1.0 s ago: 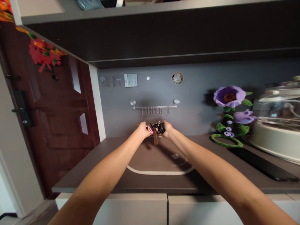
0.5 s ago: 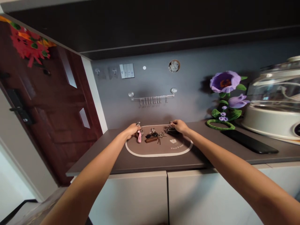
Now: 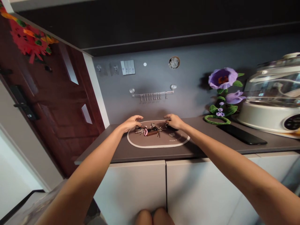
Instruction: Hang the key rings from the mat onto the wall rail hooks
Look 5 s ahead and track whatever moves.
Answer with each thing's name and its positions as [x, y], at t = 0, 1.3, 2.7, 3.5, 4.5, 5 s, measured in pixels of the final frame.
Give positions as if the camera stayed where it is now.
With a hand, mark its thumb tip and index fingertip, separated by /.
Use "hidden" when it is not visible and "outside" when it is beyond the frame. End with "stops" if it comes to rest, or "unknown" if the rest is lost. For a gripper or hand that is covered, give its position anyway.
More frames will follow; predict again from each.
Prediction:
left hand: [141, 126]/[143, 119] [136, 116]/[138, 123] [142, 126]/[143, 126] [138, 117]/[138, 119] [136, 115]/[137, 119] [139, 119]/[141, 121]
right hand: [166, 122]/[164, 119] [156, 114]/[155, 126] [145, 123]/[144, 123] [143, 119]/[142, 119] [143, 116]/[143, 119] [145, 113]/[145, 115]

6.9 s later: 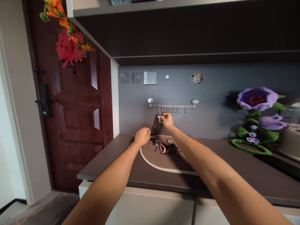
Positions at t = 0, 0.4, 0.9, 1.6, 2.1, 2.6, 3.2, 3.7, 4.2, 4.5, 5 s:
small ring of silver keys: hidden hidden hidden [157, 143] [158, 140] [158, 139] [160, 136] [162, 127] [161, 117] stops
left hand: [149, 131]/[150, 134] [151, 134]/[152, 135] [155, 140]/[156, 140] [155, 139]/[156, 141] [155, 135]/[156, 137] [157, 132]/[156, 133] [160, 133]/[158, 134] [154, 133]/[155, 135] stops
right hand: [162, 117]/[162, 114] [164, 124]/[164, 122] [162, 138]/[160, 137] [161, 140]/[159, 139] [161, 138]/[159, 139] [159, 134]/[159, 135] [161, 133]/[162, 134] [163, 125]/[164, 126] [164, 112]/[163, 112] [163, 111]/[162, 112] [162, 115]/[162, 115]

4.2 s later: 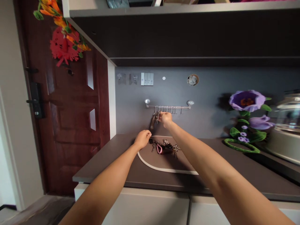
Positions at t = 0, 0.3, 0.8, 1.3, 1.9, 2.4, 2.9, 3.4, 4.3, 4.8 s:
key ring with black-headed key: hidden hidden hidden hidden hidden hidden [150, 142] [151, 139] [153, 136] [153, 136]
left hand: [150, 135]/[152, 136] [150, 134]/[152, 136] [149, 134]/[150, 136] [147, 134]/[149, 135] [150, 141]/[152, 139] [150, 143]/[151, 141] [149, 138]/[149, 140] [149, 133]/[150, 137] stops
right hand: [161, 113]/[160, 113] [160, 112]/[159, 112] [159, 115]/[159, 115] [161, 120]/[160, 119] [159, 135]/[158, 133] [158, 137]/[156, 137] [158, 137]/[155, 137] [156, 137]/[154, 136] [155, 135]/[155, 135] [157, 134]/[156, 134]

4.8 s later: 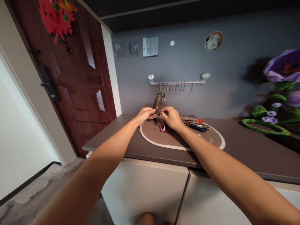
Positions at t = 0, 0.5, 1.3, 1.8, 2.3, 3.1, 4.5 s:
key ring with black-headed key: [157, 114] [160, 114] [167, 100] [167, 94] stops
left hand: [155, 110]/[156, 113] [158, 113]/[158, 117] [155, 116]/[157, 118] [154, 115]/[156, 117] [153, 115]/[156, 117] [152, 114]/[154, 116] [152, 121]/[153, 120]
right hand: [162, 113]/[161, 113] [163, 110]/[163, 112] [169, 97]/[170, 98] [170, 90]/[169, 90] [169, 93]/[169, 92] [170, 103]/[168, 100] [161, 115]/[158, 114]

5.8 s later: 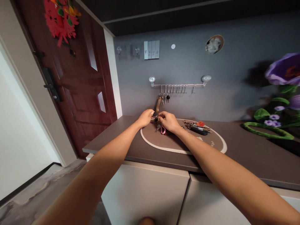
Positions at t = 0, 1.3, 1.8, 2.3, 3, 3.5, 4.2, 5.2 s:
key ring with black-headed key: [156, 119] [158, 115] [163, 113] [171, 103] [173, 97] stops
left hand: [153, 112]/[154, 117] [155, 112]/[156, 116] [158, 115]/[159, 120] [158, 117]/[159, 120] [157, 117]/[159, 120] [157, 118]/[159, 120] [156, 119]/[158, 120] [158, 122]/[159, 123]
right hand: [159, 118]/[157, 115] [162, 112]/[162, 114] [165, 110]/[164, 112] [174, 98]/[174, 101] [174, 91]/[174, 92] [173, 95]/[173, 96] [175, 99]/[173, 97] [165, 121]/[163, 119]

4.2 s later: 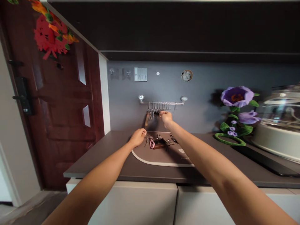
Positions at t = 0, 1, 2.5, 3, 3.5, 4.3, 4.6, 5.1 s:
key ring with pink loop: [152, 143] [152, 143] [150, 140] [157, 135] [164, 121] [161, 116] [161, 117] [162, 119]
left hand: [145, 133]/[147, 134] [147, 135]/[148, 136] [148, 127]/[149, 127] [149, 128]/[150, 128] [150, 131]/[151, 133] [150, 131]/[150, 135] [150, 131]/[149, 136] [149, 135]/[150, 137]
right hand: [161, 114]/[159, 113] [153, 134]/[151, 133] [150, 130]/[151, 131] [157, 125]/[158, 127] [165, 112]/[165, 115] [162, 109]/[162, 111] [162, 111]/[162, 112] [162, 114]/[161, 114]

